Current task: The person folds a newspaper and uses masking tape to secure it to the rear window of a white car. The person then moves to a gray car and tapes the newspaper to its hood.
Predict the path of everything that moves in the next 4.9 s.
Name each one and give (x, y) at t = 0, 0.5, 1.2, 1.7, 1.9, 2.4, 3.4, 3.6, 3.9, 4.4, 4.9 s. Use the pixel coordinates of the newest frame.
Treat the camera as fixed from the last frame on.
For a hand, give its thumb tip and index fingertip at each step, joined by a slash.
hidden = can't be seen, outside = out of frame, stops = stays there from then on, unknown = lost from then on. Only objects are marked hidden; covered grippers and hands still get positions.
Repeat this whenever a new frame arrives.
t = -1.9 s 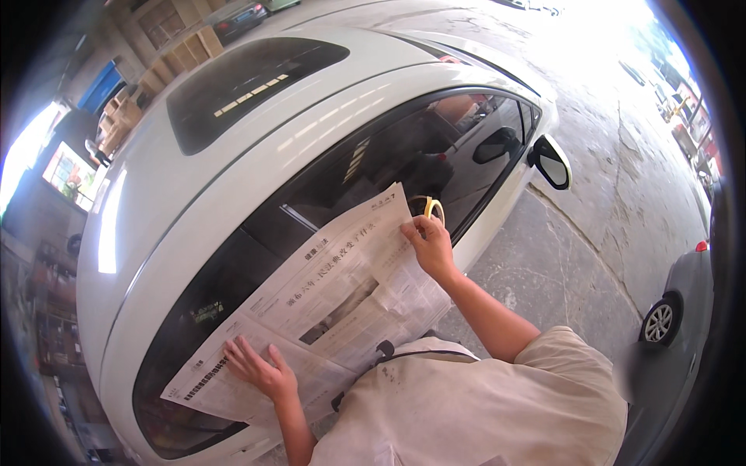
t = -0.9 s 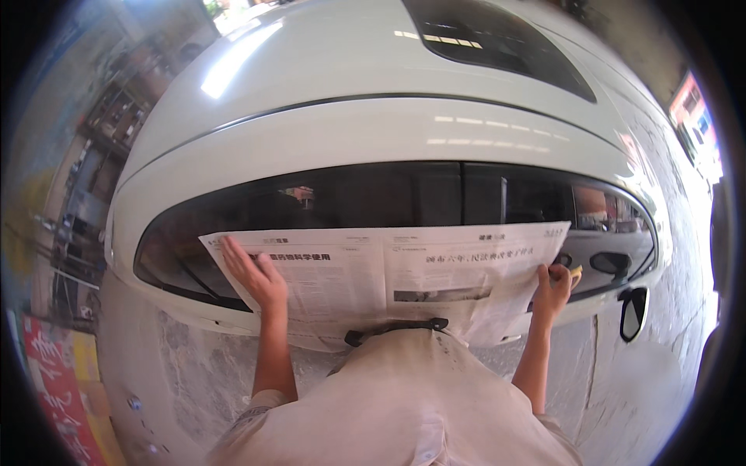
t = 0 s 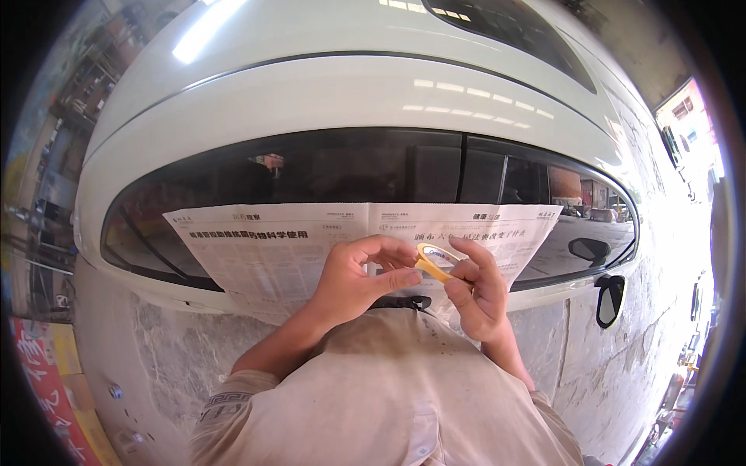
yellow masking tape roll: (439, 262) (425, 269) (554, 235) (552, 219) (553, 217) (552, 215) (546, 219) (546, 219) (545, 219) (546, 220) (538, 217)
left hand: (415, 276)/(413, 256) (378, 250)/(375, 253) (174, 209)/(177, 212) (172, 203)/(174, 205) (173, 201)/(175, 206) (168, 205)/(165, 214) (262, 195)/(181, 155) (310, 195)/(225, 127) (389, 202)/(321, 108) (305, 198)/(228, 131) (453, 201)/(429, 118)
right hand: (448, 283)/(453, 243) (430, 295)/(435, 263) (546, 245)/(561, 262) (542, 223)/(557, 244) (543, 221)/(553, 231) (534, 226)/(535, 215) (512, 212)/(518, 214) (513, 212)/(518, 214) (512, 212)/(517, 213) (514, 213)/(518, 214) (507, 207)/(509, 210)

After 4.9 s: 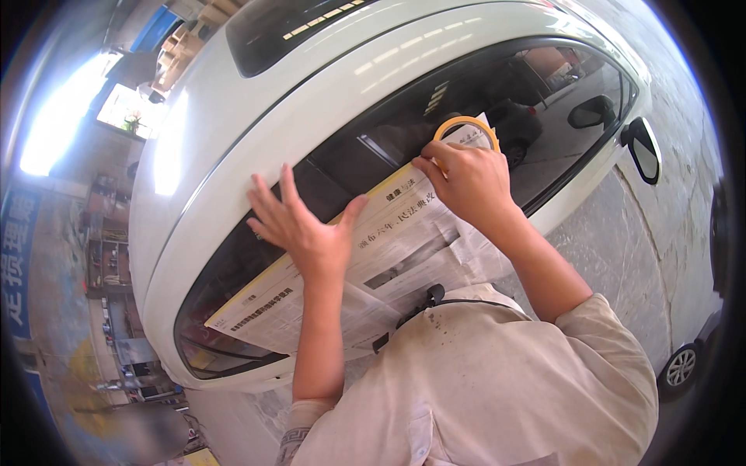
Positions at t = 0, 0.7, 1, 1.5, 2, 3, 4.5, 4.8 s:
newspaper sheet: (361, 266) (361, 266) (361, 266) (361, 266) (361, 266) (380, 264) (384, 268) (398, 335)
yellow masking tape roll: (465, 144) (474, 125) (527, 101) (523, 103) (523, 104) hidden (543, 323) (573, 324)
left hand: (369, 198)/(285, 165) (399, 166)/(334, 113) (394, 163)/(338, 106) (451, 123)/(410, 61) (467, 111)/(418, 49) (263, 318)/(254, 316) (229, 421)/(231, 410) unknown
right hand: (423, 162)/(432, 161) (469, 166)/(455, 135) (502, 113)/(505, 96) (490, 112)/(497, 103) (490, 115)/(495, 105) (547, 316)/(551, 316) (532, 317)/(536, 314) (569, 314)/(570, 310)

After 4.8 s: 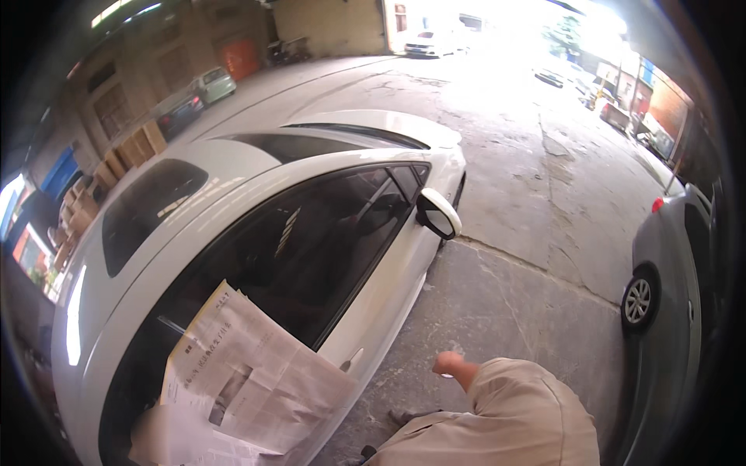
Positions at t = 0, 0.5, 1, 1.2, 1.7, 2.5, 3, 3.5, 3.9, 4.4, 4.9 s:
newspaper sheet: (243, 433) outside outside outside outside hidden hidden hidden hidden hidden hidden
yellow masking tape roll: (448, 373) (436, 365) (326, 402) (304, 441) outside hidden hidden hidden hidden hidden hidden
right hand: (435, 368)/(439, 365) (422, 370)/(429, 367) (321, 418)/(324, 416) (294, 465)/outside outside unknown

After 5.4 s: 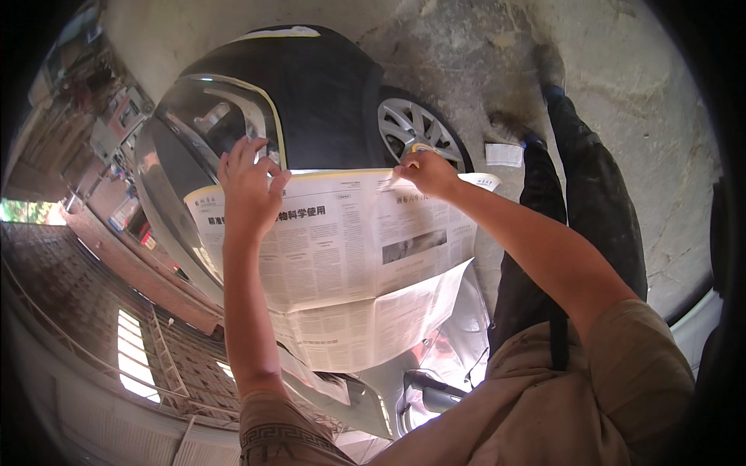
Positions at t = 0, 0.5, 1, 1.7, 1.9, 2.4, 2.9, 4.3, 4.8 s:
yellow masking tape roll: (420, 156) (421, 157) (419, 157) (420, 156) (420, 155) (446, 160) (478, 154) (506, 174) (480, 233)
left hand: (284, 175)/(274, 178) (285, 170)/(276, 173) (284, 169)/(275, 163) (328, 181)/(333, 171) (349, 188)/(353, 173) (373, 202)/(369, 177) (299, 191)/(267, 164) (429, 266)/(420, 240) (459, 283)/(456, 263)
right hand: (396, 171)/(402, 175) (396, 173)/(402, 174) (394, 175)/(402, 177) (393, 173)/(401, 175) (392, 173)/(401, 175) (405, 173)/(415, 164) (439, 164)/(448, 154) (473, 191)/(474, 182) (466, 246)/(462, 228)

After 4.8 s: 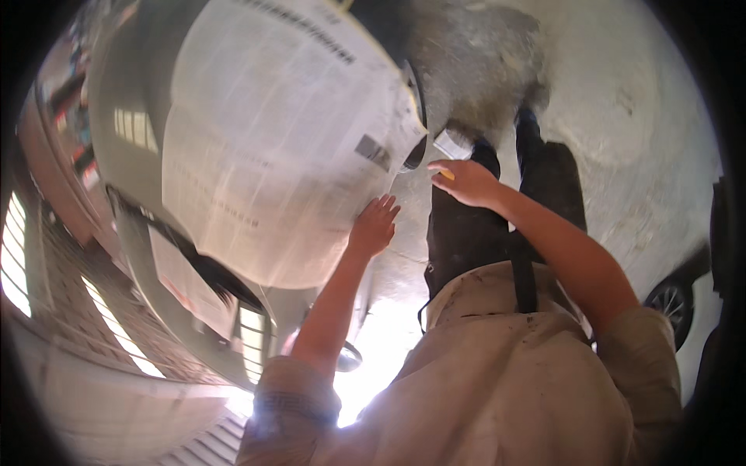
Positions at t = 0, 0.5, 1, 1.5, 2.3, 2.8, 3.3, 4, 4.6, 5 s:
newspaper sheet: (286, 146) (283, 138) (279, 171) (279, 171) (279, 171) (279, 171) (279, 171) (279, 171) (279, 171) hidden
yellow masking tape roll: (448, 175) (355, 196) (339, 240) (335, 240) (342, 233) (343, 230) (406, 189) hidden hidden hidden
left hand: (392, 225)/(396, 204) (358, 223)/(354, 212) (334, 251)/(333, 239) (334, 250)/(338, 245) (310, 252)/(312, 260) (313, 247)/(321, 256) (305, 261)/(317, 265) (549, 257)/(549, 261) (553, 305)/(555, 299) (602, 311)/(608, 305)
right hand: (433, 180)/(430, 167) (356, 212)/(348, 192) (350, 246)/(337, 240) (342, 251)/(335, 238) (319, 240)/(334, 232) (320, 230)/(334, 231) (391, 201)/(406, 196) (598, 98)/(594, 90) (497, 181)/(493, 169) (508, 269)/(503, 259)

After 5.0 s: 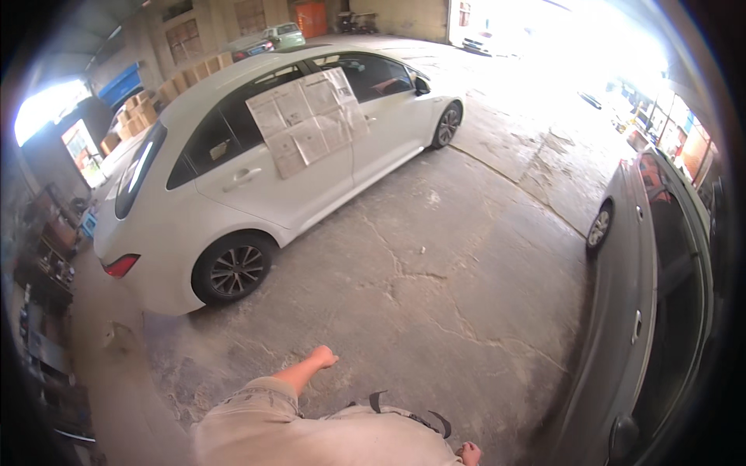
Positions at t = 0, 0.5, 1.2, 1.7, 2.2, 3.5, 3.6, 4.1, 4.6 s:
yellow masking tape roll: hidden hidden hidden (445, 307) (444, 290) hidden hidden hidden hidden
newspaper sheet: (308, 120) (308, 120) (308, 120) (308, 120) (303, 119) (316, 103) (318, 101) (321, 133) (324, 224)
left hand: (338, 361)/(330, 364) (325, 337)/(318, 346) (261, 164)/(261, 171) (252, 127)/(252, 131) (248, 109)/(251, 114) (292, 68)/(288, 74) (303, 59)/(299, 65) (356, 78)/(353, 83) (353, 247)/(355, 252)
right hand: (463, 444)/(464, 443) (470, 381)/(470, 385) (466, 287)/(463, 290) (443, 296)/(444, 301) (439, 275)/(441, 279) (429, 351)/(430, 355) (417, 363)/(418, 369) (362, 394)/(363, 402) (329, 377)/(339, 387)

